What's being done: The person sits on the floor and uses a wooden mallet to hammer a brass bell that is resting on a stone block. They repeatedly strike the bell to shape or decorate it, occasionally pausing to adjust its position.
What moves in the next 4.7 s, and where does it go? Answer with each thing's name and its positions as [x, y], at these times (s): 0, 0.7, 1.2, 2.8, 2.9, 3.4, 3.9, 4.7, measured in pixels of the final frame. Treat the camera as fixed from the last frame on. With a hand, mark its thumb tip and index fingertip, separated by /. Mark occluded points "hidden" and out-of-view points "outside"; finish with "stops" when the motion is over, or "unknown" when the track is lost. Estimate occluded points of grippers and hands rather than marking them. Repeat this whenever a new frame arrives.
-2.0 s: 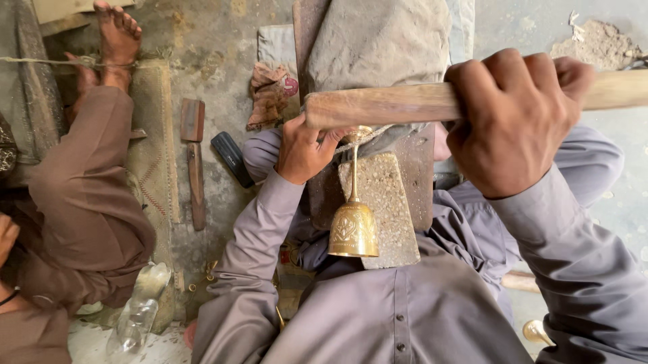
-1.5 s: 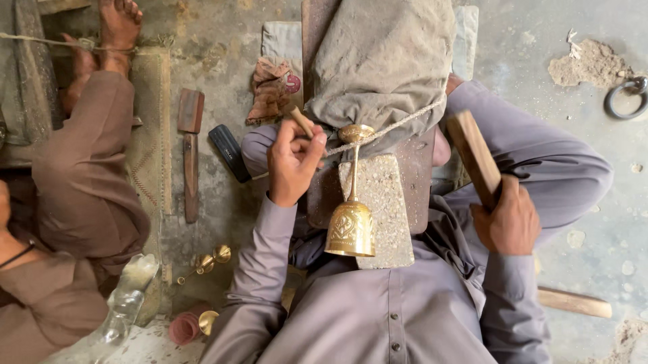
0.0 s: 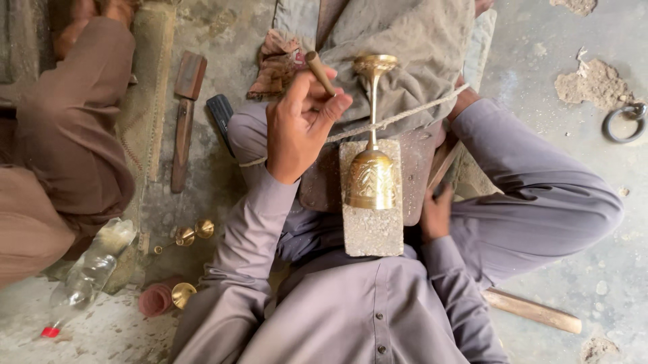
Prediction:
engraved brass bell (goblet-shaped): [371, 167] [384, 171] [377, 168] [377, 201] [379, 200] [371, 223] [370, 217] [371, 225]
wooden mallet stick: [443, 172] [522, 130] [532, 94] [374, 239] [374, 236] [440, 244] [395, 269] [479, 69]
small metal chisel: [321, 75] [377, 66] [381, 57] hidden outside [330, 77] [335, 106] [338, 134]
thin white rope: [364, 129] [364, 129] [364, 129] [364, 129] [364, 129] [364, 129] [356, 102] [285, 134]
left hand: [345, 97]/[333, 77] [389, 79]/[382, 51] [389, 72]/[387, 40] unknown
right hand: [425, 185]/[438, 175] [517, 163]/[550, 140] [558, 118]/[558, 89] [393, 250]/[410, 222] [397, 251]/[414, 223] [421, 278]/[436, 237] [413, 278]/[419, 243] [465, 140]/[494, 85]

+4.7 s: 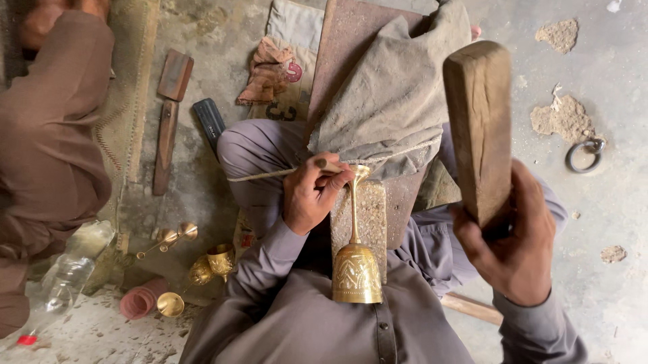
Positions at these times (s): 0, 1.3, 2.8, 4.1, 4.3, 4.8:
engraved brass bell (goblet-shaped): [356, 261] [354, 264] [355, 267] [373, 266] stops
wooden mallet stick: [484, 147] [439, 168] [466, 183] [480, 218] [469, 202] [452, 237]
small metal chisel: [330, 166] hidden hidden [348, 153] [363, 167] [347, 158]
left hand: [349, 174]/[336, 156] [343, 182]/[337, 171] [351, 181]/[347, 161] [363, 173]/[351, 158] [372, 185]/[365, 164] [362, 171]/[358, 154]
right hand: [460, 213]/[496, 166] [441, 155]/[455, 158] [490, 176]/[487, 174] [438, 267]/[462, 226] [451, 244]/[469, 206] [431, 253]/[436, 227]

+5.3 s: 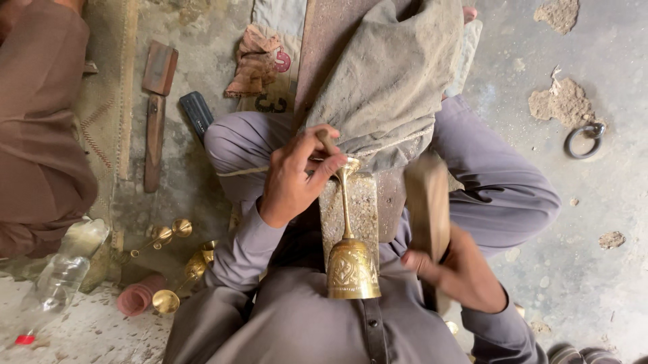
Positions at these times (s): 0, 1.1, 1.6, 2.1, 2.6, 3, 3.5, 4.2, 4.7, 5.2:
wooden mallet stick: [431, 227] [491, 133] [494, 165] [489, 165] [469, 156] [476, 158] [502, 168] [474, 160] [460, 200] [383, 252]
small metal chisel: [329, 145] [358, 144] [352, 156] [350, 153] [349, 150] [351, 148] [366, 155] [363, 151] [338, 140] [355, 147]
left hand: [348, 157]/[338, 136] [364, 167]/[357, 140] [361, 169]/[356, 143] [359, 165]/[350, 145] [359, 163]/[349, 144] [363, 164]/[353, 142] [365, 170]/[367, 145] [366, 169]/[367, 142] [354, 155]/[348, 140] [354, 160]/[352, 138]
right hand: [402, 264]/[404, 226] [497, 169]/[489, 139] [486, 159]/[496, 137] [501, 165]/[495, 142] [486, 155]/[496, 147] [494, 158]/[499, 153] [502, 173]/[503, 148] [491, 166]/[495, 151] [454, 206]/[458, 191] [384, 300]/[372, 264]

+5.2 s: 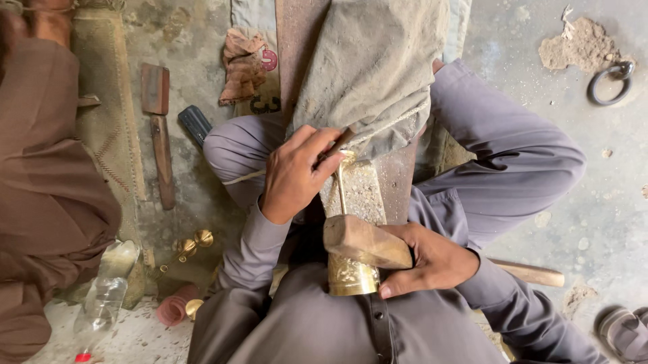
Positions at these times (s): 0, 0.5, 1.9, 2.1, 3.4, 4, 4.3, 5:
engraved brass bell (goblet-shaped): [351, 268] [359, 253] stops
wooden mallet stick: [380, 247] [480, 151] [483, 141] [489, 143] [466, 124] [491, 122] [490, 156] [490, 164]
small metal chisel: [339, 143] [338, 156] [351, 151] [357, 140] [346, 145] [355, 148] [362, 151] [353, 152]
left hand: [340, 156]/[334, 134] [358, 164]/[342, 148] [359, 165]/[350, 140] [360, 161]/[347, 141] [356, 158]/[345, 138] [359, 162]/[354, 137] [358, 162]/[365, 137] [358, 164]/[356, 140]
right hand: [383, 296]/[371, 260] [454, 221]/[503, 163] [477, 149]/[482, 123] [492, 145]/[493, 131] [505, 147]/[507, 140] [494, 160]/[502, 134] [493, 162]/[496, 140] [486, 172]/[496, 149]

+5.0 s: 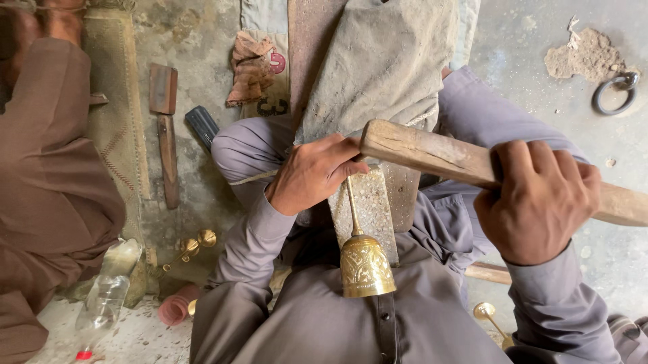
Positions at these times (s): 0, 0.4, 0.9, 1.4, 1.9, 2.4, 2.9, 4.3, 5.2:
engraved brass bell (goblet-shaped): [366, 256] [361, 242] [357, 249] [359, 259] stops
wooden mallet stick: [496, 170] [376, 272] [387, 277] [515, 168] [494, 148] [484, 144] [470, 141] [487, 150] [554, 146]
small metal chisel: [359, 157] [326, 145] [325, 139] [349, 166] [349, 150] [354, 156] [358, 150] [353, 153] [373, 158]
left hand: [364, 168]/[363, 145] [334, 160]/[324, 146] [347, 155]/[334, 137] [363, 172]/[353, 153] [364, 164]/[352, 140] [363, 172]/[358, 147] [364, 169]/[356, 142] [361, 167]/[351, 145] [368, 171]/[373, 145]
right hand: [493, 178]/[503, 156] [383, 304]/[400, 257] [399, 306]/[393, 279] [471, 192]/[502, 159] [511, 182]/[523, 152] [492, 157]/[497, 127] [489, 161]/[484, 129] [496, 151]/[491, 134] [500, 158]/[513, 141]

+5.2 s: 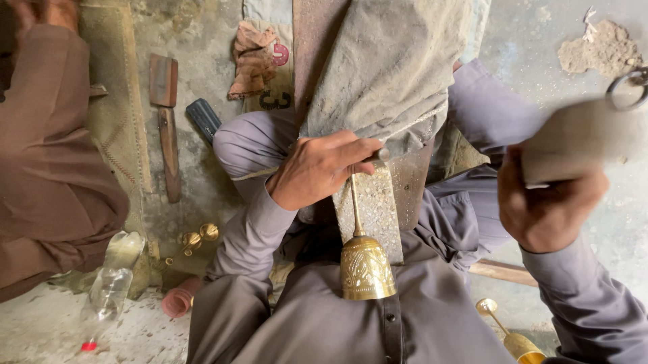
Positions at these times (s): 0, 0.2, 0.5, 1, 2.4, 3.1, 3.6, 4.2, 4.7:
wooden mallet stick: [567, 147] [535, 152] [501, 153] [517, 174] [524, 163] [500, 152] [493, 154] [496, 138] [507, 172]
small metal chisel: [377, 157] [367, 150] [375, 157] [365, 156] [362, 165] [368, 147] [375, 150] [374, 150] [362, 156]
left hand: [372, 170]/[377, 142] [368, 166]/[374, 136] [368, 170]/[375, 142] [368, 173]/[363, 145] [369, 174]/[364, 152] [371, 168]/[371, 133] [374, 168]/[377, 135] [376, 171]/[374, 137] [372, 168]/[365, 142]
right hand: [509, 158]/[523, 140] [511, 166]/[529, 139] [508, 162]/[517, 138] [509, 175]/[518, 157] [482, 196]/[522, 158] [479, 198]/[513, 155] [514, 186]/[520, 146] [502, 187]/[516, 144] [508, 171]/[514, 147]

